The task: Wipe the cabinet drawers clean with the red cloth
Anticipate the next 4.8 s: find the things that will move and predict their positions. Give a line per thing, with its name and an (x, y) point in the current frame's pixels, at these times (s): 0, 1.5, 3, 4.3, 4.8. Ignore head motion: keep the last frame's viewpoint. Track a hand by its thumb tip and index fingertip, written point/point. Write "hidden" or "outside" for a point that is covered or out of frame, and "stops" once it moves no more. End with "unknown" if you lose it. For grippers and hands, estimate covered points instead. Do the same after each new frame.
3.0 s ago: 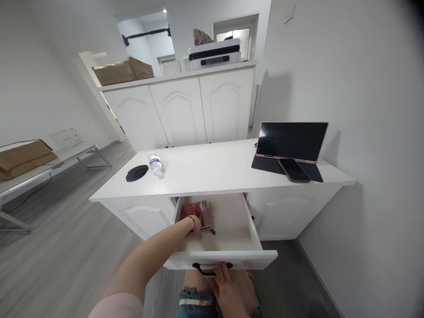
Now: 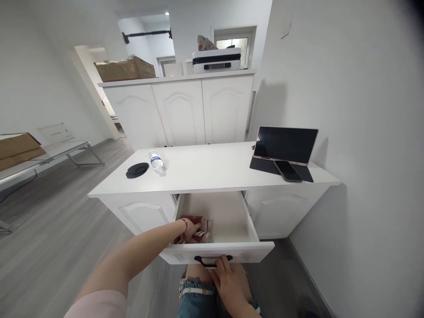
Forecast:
red patterned cloth: (201, 227) (138, 276) (198, 238) (231, 245) (190, 244)
white drawer with black handle: (216, 253) (216, 253) (220, 242) (213, 231) (212, 231)
left hand: (187, 245)/(200, 228) (120, 280)/(119, 268) (202, 255)/(198, 236) (225, 258)/(234, 247) (187, 258)/(199, 247)
right hand: (216, 270)/(215, 265) (216, 273)/(212, 266) (264, 239)/(261, 230) (260, 225)/(256, 219) (259, 225)/(256, 220)

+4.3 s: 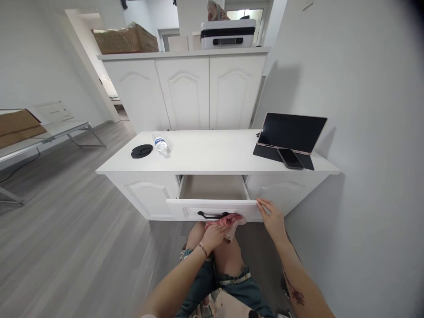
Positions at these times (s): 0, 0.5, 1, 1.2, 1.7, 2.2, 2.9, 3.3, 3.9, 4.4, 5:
red patterned cloth: (230, 222) (192, 220) (184, 211) (192, 209) (220, 211) (238, 213) (196, 204) (167, 203) (169, 241) (173, 241) (181, 251)
white drawer with black handle: (215, 208) (214, 209) (215, 209) (215, 210) (215, 203) (212, 208) (217, 208) (213, 208) (214, 198) (212, 187) (212, 185)
left hand: (223, 232)/(232, 224) (189, 231)/(200, 223) (181, 222)/(188, 210) (192, 221)/(197, 208) (219, 226)/(227, 212) (240, 229)/(249, 215) (197, 218)/(201, 204) (172, 214)/(168, 200) (161, 243)/(160, 234) (164, 241)/(166, 234) (165, 250)/(171, 245)
right hand: (259, 204)/(256, 200) (258, 204)/(255, 200) (258, 204)/(256, 200) (258, 203)/(256, 200) (258, 204)/(256, 200) (259, 203)/(255, 200) (258, 204)/(255, 200) (235, 213)/(232, 201) (230, 199)/(228, 187) (224, 188)/(227, 176) (218, 220)/(219, 208)

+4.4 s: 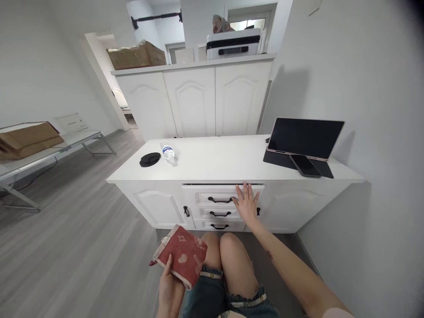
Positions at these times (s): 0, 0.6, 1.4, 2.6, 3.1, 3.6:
red patterned cloth: (182, 255) (191, 268) (194, 259) (186, 267) (195, 243) (201, 227)
white drawer with black handle: (220, 213) (220, 213) (222, 214) (225, 238) (229, 262) (228, 250)
left hand: (173, 255)/(175, 247) (173, 266)/(180, 261) (181, 255)/(191, 252) (170, 260)/(178, 255) unknown
right hand: (234, 198)/(237, 185) (229, 232)/(229, 219) (225, 221)/(221, 213) (225, 247)/(221, 240) (228, 269)/(220, 264) (229, 267)/(220, 265)

